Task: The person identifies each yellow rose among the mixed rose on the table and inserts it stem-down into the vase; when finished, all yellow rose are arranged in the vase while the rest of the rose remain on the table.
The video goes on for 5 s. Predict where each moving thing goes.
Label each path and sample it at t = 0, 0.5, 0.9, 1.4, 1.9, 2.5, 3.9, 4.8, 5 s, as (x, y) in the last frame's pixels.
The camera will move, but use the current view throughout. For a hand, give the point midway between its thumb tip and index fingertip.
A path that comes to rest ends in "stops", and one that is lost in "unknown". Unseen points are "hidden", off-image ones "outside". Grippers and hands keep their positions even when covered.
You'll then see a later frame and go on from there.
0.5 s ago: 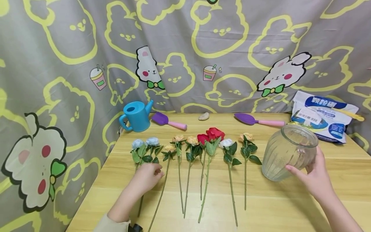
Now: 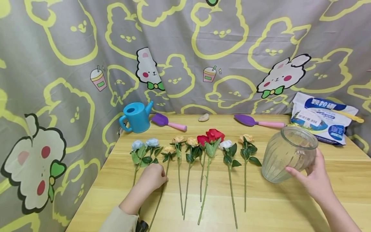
yellow rose: (166, 175) (165, 173) (166, 149) (182, 98) (228, 70) (267, 88) (297, 128) (307, 139) (307, 139)
left hand: (165, 182) (161, 179) (167, 150) (190, 105) (239, 77) (276, 97) (299, 128) (225, 122) (193, 128)

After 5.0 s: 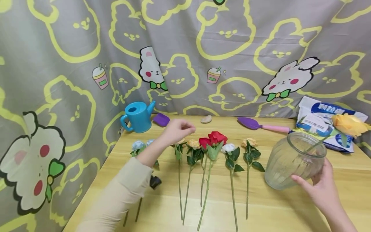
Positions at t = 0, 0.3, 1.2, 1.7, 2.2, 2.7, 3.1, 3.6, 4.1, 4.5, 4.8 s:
yellow rose: (179, 173) (179, 173) (179, 174) (181, 163) (194, 135) (237, 97) (267, 84) (296, 94) (294, 125) (295, 128) (297, 132)
left hand: (196, 130) (173, 153) (180, 171) (181, 161) (191, 132) (229, 97) (263, 86) (298, 100) (298, 125) (299, 125) (302, 125)

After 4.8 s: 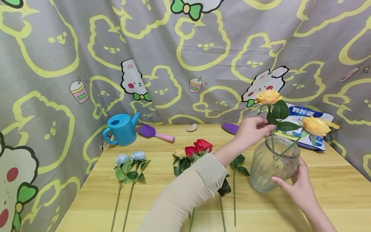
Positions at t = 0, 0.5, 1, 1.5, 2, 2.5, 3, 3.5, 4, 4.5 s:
yellow rose: (272, 134) (275, 137) (277, 141) stops
yellow rose: (179, 168) (179, 168) (179, 168) (179, 168) (179, 168) (179, 168) (173, 188) (172, 183) (174, 160) (190, 128)
left hand: (277, 127) (280, 130) (275, 132) (218, 131) (174, 159) (173, 184) (179, 186) (177, 179) (178, 158) (195, 128)

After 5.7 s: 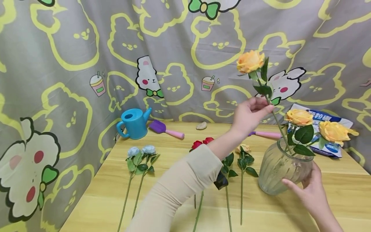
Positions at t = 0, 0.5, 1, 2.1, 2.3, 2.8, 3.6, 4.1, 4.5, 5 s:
yellow rose: (270, 106) (279, 129) (277, 133) (284, 140) stops
left hand: (274, 106) (283, 127) (282, 129) (285, 136) (284, 134) (286, 131) (256, 146) (248, 182) (248, 177) (246, 181)

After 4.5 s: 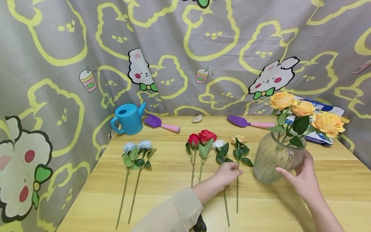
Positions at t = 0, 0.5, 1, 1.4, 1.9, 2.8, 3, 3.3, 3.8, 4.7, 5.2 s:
yellow rose: (238, 168) (238, 167) (240, 168) (244, 161) (225, 138) (229, 81) (243, 84) (260, 94) (276, 115) (281, 119) (286, 134)
left hand: (243, 168) (241, 172) (240, 175) (247, 166) (229, 143) (240, 90) (253, 92) (268, 102) (282, 122) (290, 121) (288, 124)

